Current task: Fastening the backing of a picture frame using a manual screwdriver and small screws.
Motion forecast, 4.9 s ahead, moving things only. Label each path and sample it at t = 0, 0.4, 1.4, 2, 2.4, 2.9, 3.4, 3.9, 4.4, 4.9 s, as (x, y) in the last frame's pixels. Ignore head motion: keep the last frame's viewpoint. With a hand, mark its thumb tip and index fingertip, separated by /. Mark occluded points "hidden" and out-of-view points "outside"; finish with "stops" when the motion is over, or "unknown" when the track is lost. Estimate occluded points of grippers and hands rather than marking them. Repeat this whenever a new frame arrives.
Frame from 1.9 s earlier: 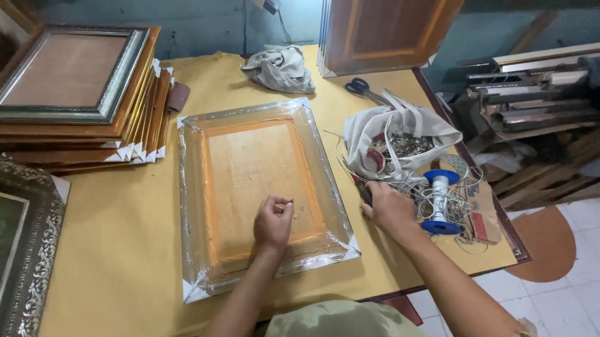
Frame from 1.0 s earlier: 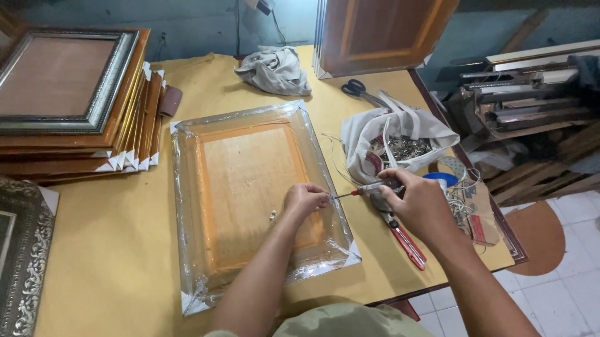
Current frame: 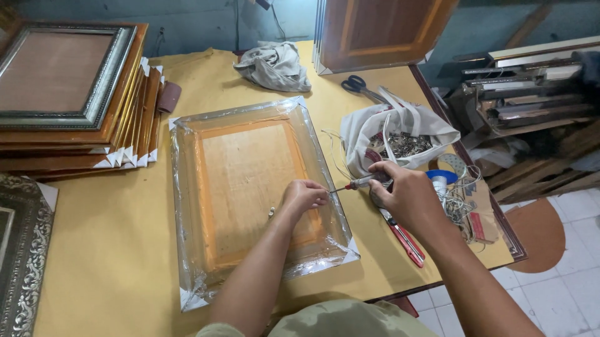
screwdriver with clear handle and red collar: (360, 183) (354, 182) (348, 181) stops
right hand: (371, 185)/(370, 170) (366, 184)/(356, 172) (360, 180)/(356, 178) (352, 178)/(341, 179) (348, 170)/(349, 171) (365, 169)/(346, 169) (347, 177)/(359, 178) (350, 178)/(347, 181) (357, 193)/(348, 166) (341, 170)/(358, 176)

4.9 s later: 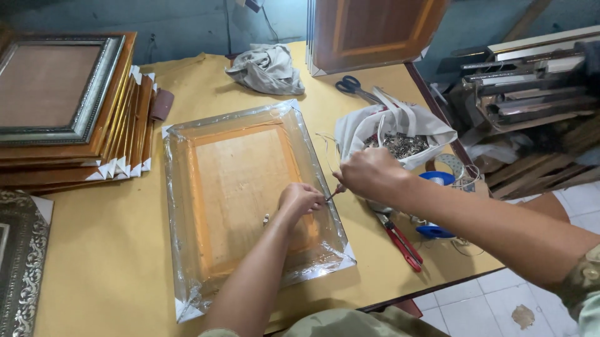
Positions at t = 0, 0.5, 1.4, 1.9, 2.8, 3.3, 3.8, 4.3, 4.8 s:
right hand: (336, 175)/(354, 181) (359, 184)/(345, 191) (346, 178)/(346, 180) (357, 185)/(343, 186) (351, 187)/(346, 190) (349, 188)/(350, 166) (340, 178)/(349, 184) (350, 189)/(340, 194) (354, 190)/(354, 168)

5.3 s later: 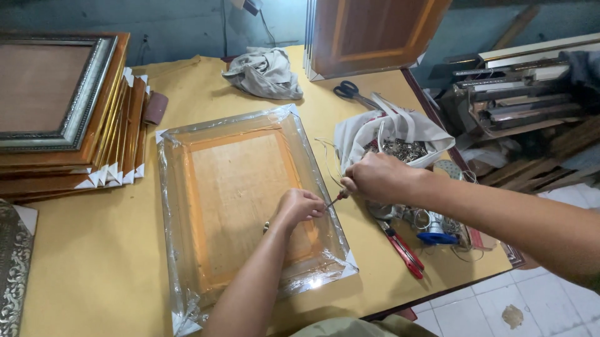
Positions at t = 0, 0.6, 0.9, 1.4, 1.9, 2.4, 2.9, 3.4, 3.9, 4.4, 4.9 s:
right hand: (344, 183)/(354, 188) (356, 195)/(352, 199) (340, 179)/(358, 182) (358, 191)/(346, 193) (353, 196)/(350, 177) (352, 183)/(348, 184) (346, 188)/(350, 191) (348, 190)/(354, 194) (371, 192)/(349, 184) (347, 182)/(355, 186) (354, 195)/(344, 197)

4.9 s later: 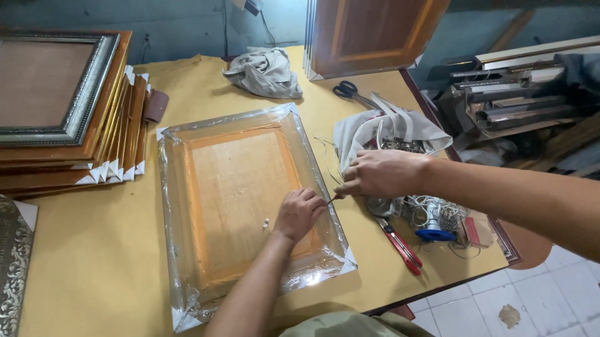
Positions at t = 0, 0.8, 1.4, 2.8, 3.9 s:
right hand: (351, 190)/(341, 193) (354, 192)/(344, 185) (357, 185)/(345, 183) (353, 179)/(356, 183) (358, 183)/(352, 187)

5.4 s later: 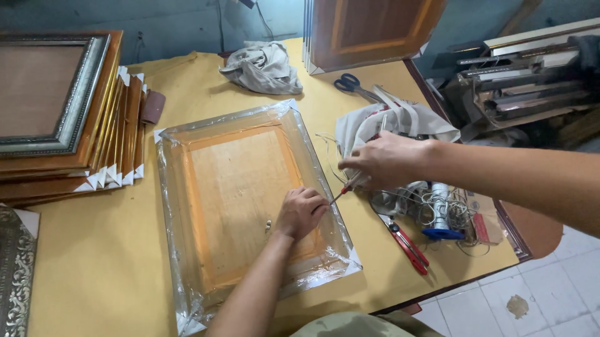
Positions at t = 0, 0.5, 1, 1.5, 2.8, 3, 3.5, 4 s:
right hand: (367, 184)/(347, 170) (348, 175)/(340, 172) (355, 176)/(349, 187) (351, 175)/(348, 184) (363, 186)/(354, 192) (356, 183)/(338, 191) (376, 187)/(352, 176) (349, 187)/(345, 189)

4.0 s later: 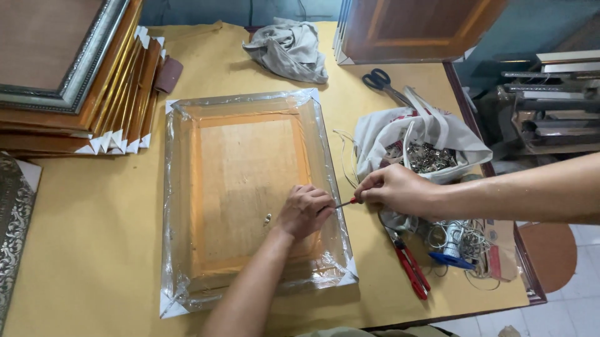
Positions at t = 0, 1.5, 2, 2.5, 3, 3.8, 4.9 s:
left hand: (333, 211)/(329, 209) (333, 210)/(330, 207) (334, 209)/(330, 207) (334, 210)/(330, 207) (332, 210)/(329, 208) (333, 210)/(328, 208) (325, 225)/(332, 214)
right hand: (358, 198)/(353, 199) (368, 203)/(354, 207) (382, 208)/(364, 184) (361, 208)/(359, 198) (373, 207)/(360, 210) (372, 195)/(357, 196) (374, 200)/(359, 210)

